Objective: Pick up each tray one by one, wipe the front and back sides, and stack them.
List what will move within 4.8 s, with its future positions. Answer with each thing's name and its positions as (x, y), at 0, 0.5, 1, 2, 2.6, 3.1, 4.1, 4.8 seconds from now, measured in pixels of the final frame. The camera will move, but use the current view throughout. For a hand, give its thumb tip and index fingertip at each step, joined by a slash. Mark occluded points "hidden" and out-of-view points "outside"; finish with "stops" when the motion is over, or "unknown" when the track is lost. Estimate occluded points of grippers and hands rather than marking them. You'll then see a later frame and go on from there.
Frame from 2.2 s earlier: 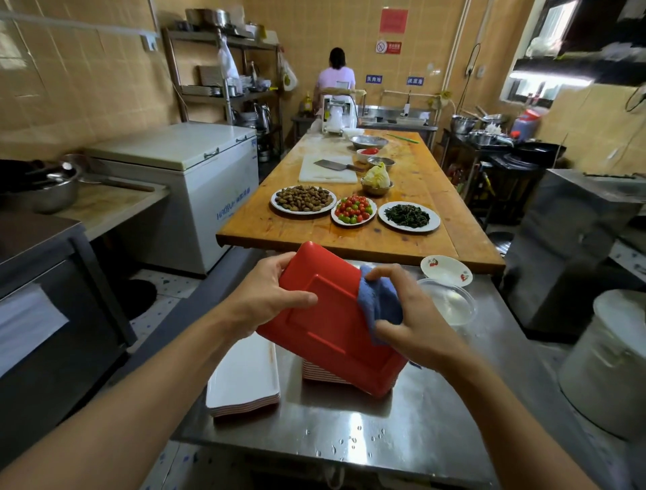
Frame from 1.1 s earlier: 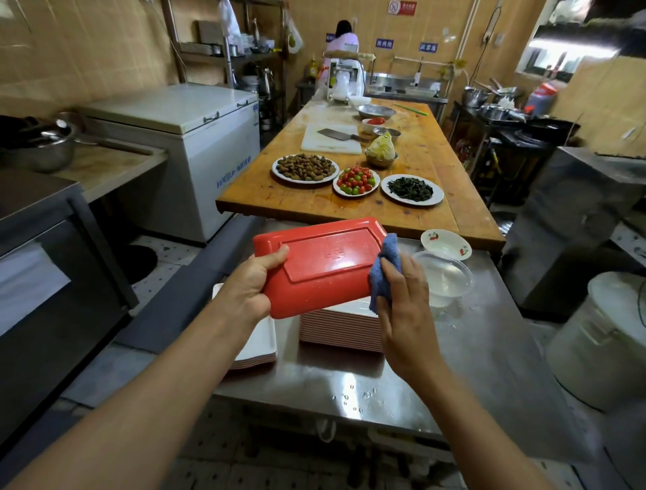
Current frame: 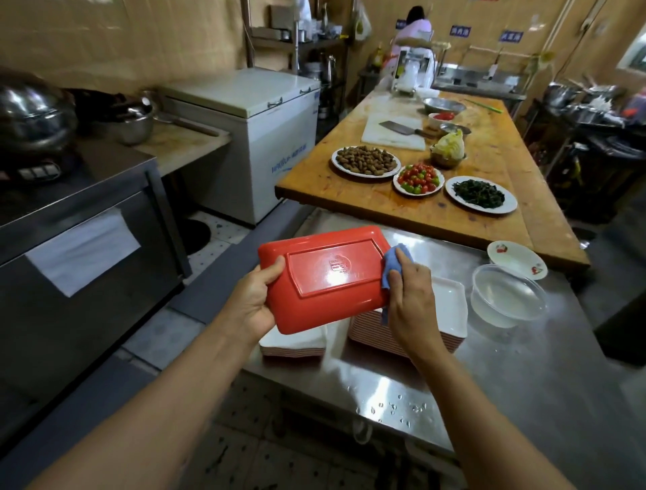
blue cloth: (394, 268) (384, 290) (382, 310) (433, 300) (443, 303) (390, 277) (393, 302) (413, 279)
red and white rectangular tray: (326, 277) (286, 269) (294, 314) (293, 300) stops
left hand: (289, 258)/(294, 253) (269, 257)/(272, 247) (303, 332)/(314, 320) (354, 296)/(341, 286) (355, 289)/(365, 279) (360, 291)/(366, 275) stops
right hand: (392, 269)/(395, 248) (390, 291)/(387, 264) (383, 302)/(379, 291) (435, 294)/(441, 284) (437, 311)/(437, 294) (388, 283)/(390, 266) (399, 321)/(387, 308) (403, 294)/(406, 275)

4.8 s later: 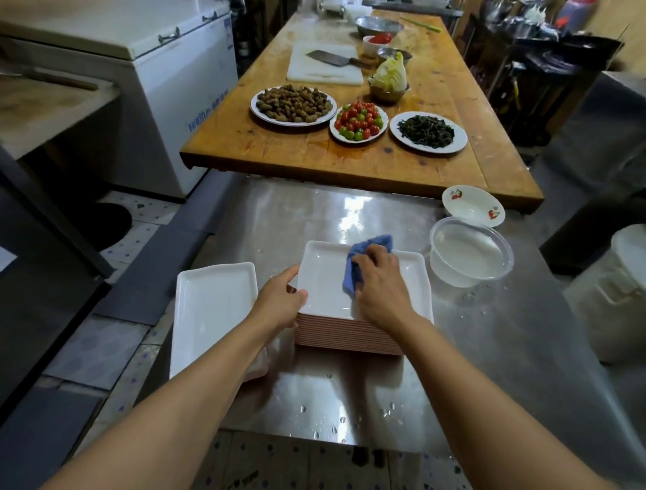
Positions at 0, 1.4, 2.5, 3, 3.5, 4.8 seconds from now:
blue cloth: (363, 260) (441, 312) (473, 261) (289, 195) (382, 214) (376, 210)
red and white rectangular tray: (363, 283) (365, 284) (364, 271) (317, 327) (333, 303) (384, 316)
left hand: (300, 290)/(307, 261) (355, 299)/(347, 260) (352, 247)/(359, 229) (304, 271)/(308, 241) (295, 258)/(298, 226) (357, 274)/(356, 215)
right hand: (353, 281)/(355, 256) (450, 312)/(443, 311) (498, 237)/(460, 246) (296, 226)/(284, 159) (379, 228)/(406, 162) (367, 223)/(368, 136)

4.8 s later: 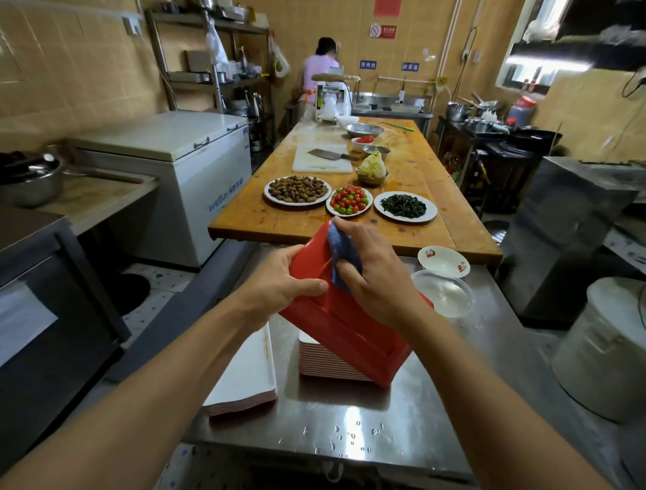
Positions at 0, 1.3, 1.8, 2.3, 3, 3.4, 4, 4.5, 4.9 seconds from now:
blue cloth: (341, 251) (288, 304) (323, 301) (325, 319) (337, 336) (351, 341) (386, 318) (380, 328) (317, 326)
red and white rectangular tray: (348, 308) (329, 301) (275, 315) (227, 310) (239, 359) (238, 354) stops
left hand: (332, 285)/(332, 254) (279, 291)/(292, 290) (228, 307)/(235, 296) (189, 307)/(193, 295) (223, 423)/(230, 406) (234, 413)/(234, 399) (298, 330)/(289, 317) (299, 334)/(305, 315) (300, 333)/(304, 317)
right hand: (337, 258)/(335, 214) (277, 324)/(283, 279) (322, 311)/(322, 280) (324, 314)/(315, 312) (333, 327)/(328, 317) (350, 333)/(344, 322) (385, 307)/(390, 298) (383, 338)/(383, 334) (313, 338)/(311, 338)

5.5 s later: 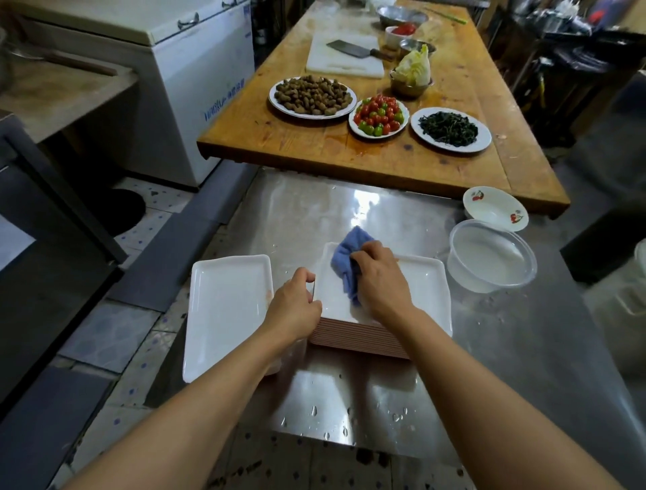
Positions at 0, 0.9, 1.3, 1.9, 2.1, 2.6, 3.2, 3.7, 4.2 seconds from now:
blue cloth: (350, 259) (335, 296) (409, 312) (424, 294) (427, 324) (495, 342) (505, 350) (426, 231) (371, 231)
red and white rectangular tray: (384, 289) (384, 289) (384, 289) (384, 289) (384, 289) (380, 287) (392, 291) (358, 311) (329, 350)
left hand: (316, 299)/(315, 278) (313, 298)/(317, 280) (309, 300)/(315, 280) (309, 300)/(314, 283) (310, 298)/(312, 280) (390, 328)/(395, 289) (401, 298)/(408, 291) (341, 281)/(356, 270) (311, 303)/(324, 278)
right hand: (355, 283)/(353, 261) (328, 315)/(329, 302) (420, 341)/(404, 318) (431, 305)/(420, 299) (452, 332)/(432, 325) (511, 342)/(501, 342) (527, 345)/(523, 328) (453, 223)/(426, 195) (369, 258)/(369, 189)

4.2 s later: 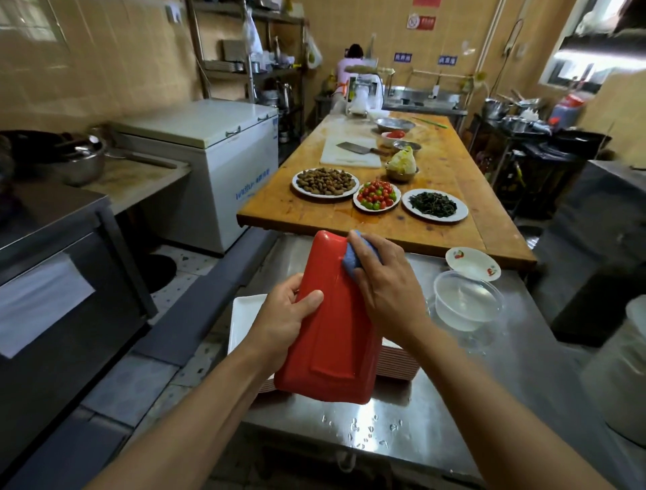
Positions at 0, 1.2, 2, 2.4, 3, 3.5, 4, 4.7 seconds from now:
blue cloth: (356, 254) (443, 309) (438, 269) (441, 301) (332, 286) (365, 303) (351, 311) (358, 336)
red and white rectangular tray: (333, 318) (384, 307) (372, 286) (381, 287) (367, 292) (300, 301) (254, 291) (260, 340)
left hand: (323, 290)/(330, 277) (373, 280)/(374, 250) (342, 266)/(345, 248) (343, 262)/(349, 257) (323, 276)/(333, 274) (258, 286)/(264, 283) (246, 299)/(246, 296) (265, 374)/(271, 355)
right hand: (355, 267)/(354, 232) (425, 330)/(433, 286) (432, 279)/(428, 247) (439, 319)/(436, 275) (325, 301)/(326, 260) (365, 290)/(364, 275) (346, 307)/(349, 287) (351, 327)/(354, 311)

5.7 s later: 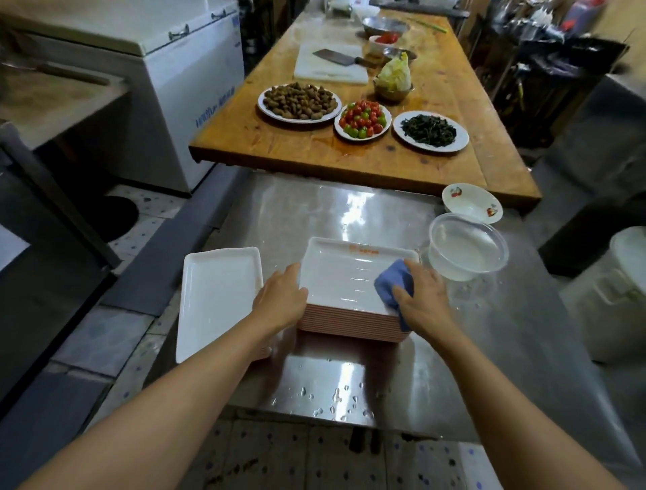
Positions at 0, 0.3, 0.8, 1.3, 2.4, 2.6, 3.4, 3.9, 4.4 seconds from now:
blue cloth: (396, 288) (392, 286) (315, 271) (346, 255) (347, 297) (396, 304) (449, 313) (456, 293) (417, 210)
red and white rectangular tray: (358, 277) (358, 277) (358, 277) (358, 277) (358, 277) (358, 277) (360, 279) (377, 270) (364, 279)
left hand: (301, 283)/(300, 263) (299, 287)/(304, 269) (300, 284)/(305, 270) (303, 287)/(302, 267) (298, 287)/(302, 271) (295, 289)/(300, 271) (359, 310)/(371, 283) (382, 269)/(386, 257) (365, 255)/(370, 230)
right hand: (398, 286)/(403, 262) (401, 312)/(396, 308) (315, 295)/(312, 289) (345, 276)/(349, 254) (350, 314)/(348, 302) (401, 317)/(398, 302) (466, 311)/(457, 310) (473, 290)/(460, 289) (424, 208)/(423, 168)

